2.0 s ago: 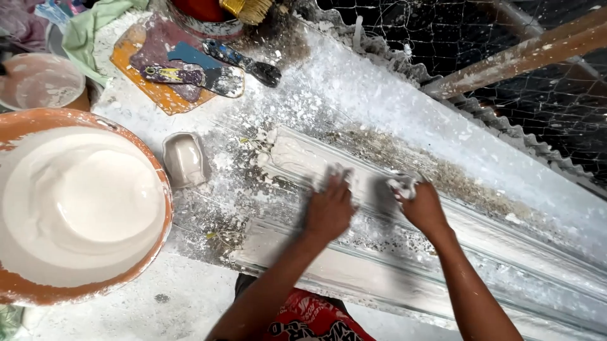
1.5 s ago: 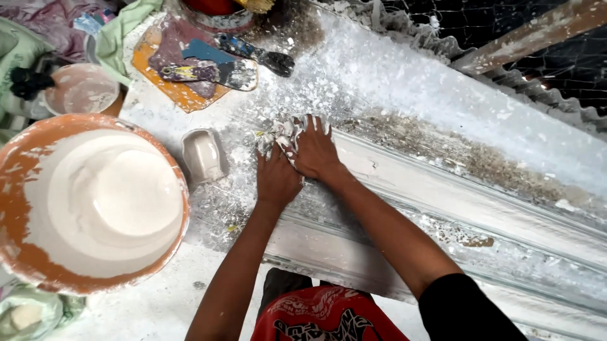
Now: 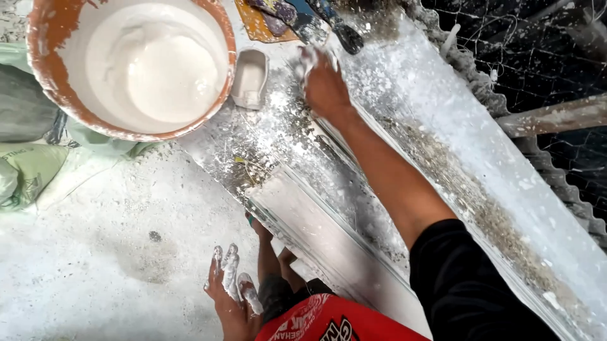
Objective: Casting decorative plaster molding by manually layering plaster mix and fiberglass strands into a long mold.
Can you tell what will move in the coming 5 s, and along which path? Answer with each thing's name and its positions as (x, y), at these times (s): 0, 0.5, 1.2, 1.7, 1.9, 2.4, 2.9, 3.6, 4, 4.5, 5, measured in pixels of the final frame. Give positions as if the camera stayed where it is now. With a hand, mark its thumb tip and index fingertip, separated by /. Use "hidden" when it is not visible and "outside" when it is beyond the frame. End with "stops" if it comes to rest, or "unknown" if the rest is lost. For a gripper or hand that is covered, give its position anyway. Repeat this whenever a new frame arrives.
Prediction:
orange plaster bucket: (133, 59) (133, 59) (133, 59) (133, 59) (133, 59) (195, 67) (180, 78) (178, 81) (174, 72) (178, 65) (178, 75)
left hand: (246, 284)/(236, 256) (232, 274)/(219, 246) (275, 270)/(269, 240) (161, 202)/(112, 183) (88, 122)/(38, 98) (106, 64)/(99, 45) (95, 81)/(90, 58) (87, 69)/(72, 38) (86, 66)/(77, 41) (90, 65)/(84, 40) (88, 67)/(85, 48)
right hand: (309, 81)/(305, 49) (372, 74)/(370, 72) (444, 249)/(452, 257) (409, 174)/(429, 151) (248, 131)/(245, 109) (234, 96)/(248, 88) (218, 125)/(229, 115) (229, 95)/(233, 91) (244, 106)/(244, 98) (239, 101)/(247, 94) (233, 92)/(236, 91)

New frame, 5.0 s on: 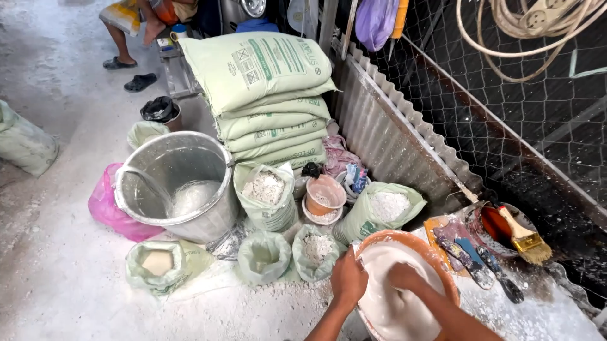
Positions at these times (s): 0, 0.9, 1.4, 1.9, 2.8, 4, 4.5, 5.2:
right hand: (384, 281)/(384, 280) (388, 286)/(389, 285) (385, 283)/(389, 283) (383, 283)/(388, 283) (388, 286)/(389, 283) (373, 297)/(377, 297) (380, 316)/(378, 312) (392, 304)/(391, 305)

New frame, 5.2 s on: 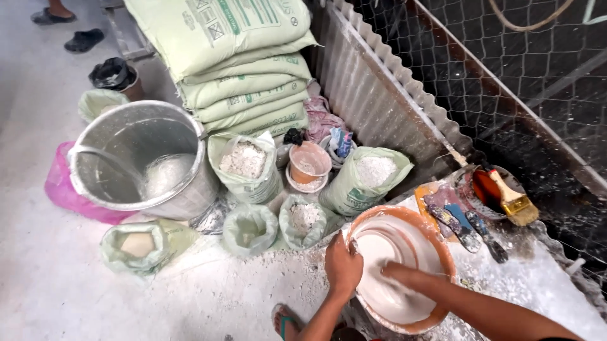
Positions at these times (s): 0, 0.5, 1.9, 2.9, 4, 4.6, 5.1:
orange plaster bucket: (398, 269) (398, 271) (390, 268) (400, 265) (382, 259) (546, 268) (549, 278)
left hand: (351, 249)/(346, 236) (348, 248)/(343, 238) (346, 249)/(342, 239) (353, 250)/(354, 245) (339, 243)/(335, 240) (510, 244)/(514, 239) (564, 259)/(560, 265)
right hand: (384, 271)/(382, 271) (377, 269)/(374, 265) (371, 239)/(364, 240) (381, 265)/(381, 272) (432, 281)/(434, 287) (587, 308)/(570, 301) (549, 305)/(540, 303)

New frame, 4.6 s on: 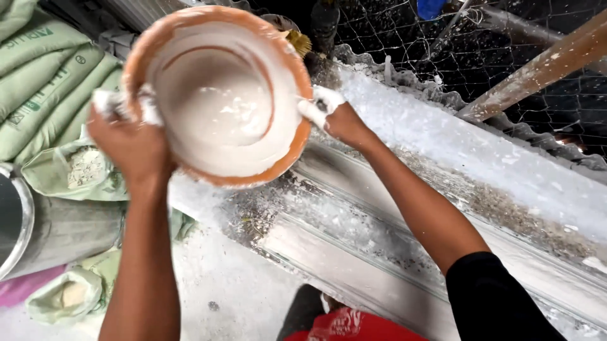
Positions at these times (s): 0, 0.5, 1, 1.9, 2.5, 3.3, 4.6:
orange plaster bucket: (218, 97) (286, 98) (290, 105) (567, 240) outside outside outside
left hand: (139, 98)/(128, 92) (238, 75)/(235, 84) (255, 85)/(250, 99) (590, 257)/(586, 273) outside outside outside
right hand: (299, 106)/(300, 108) (331, 119)/(331, 121) (336, 123)/(335, 126) (573, 242)/(560, 232) outside outside outside

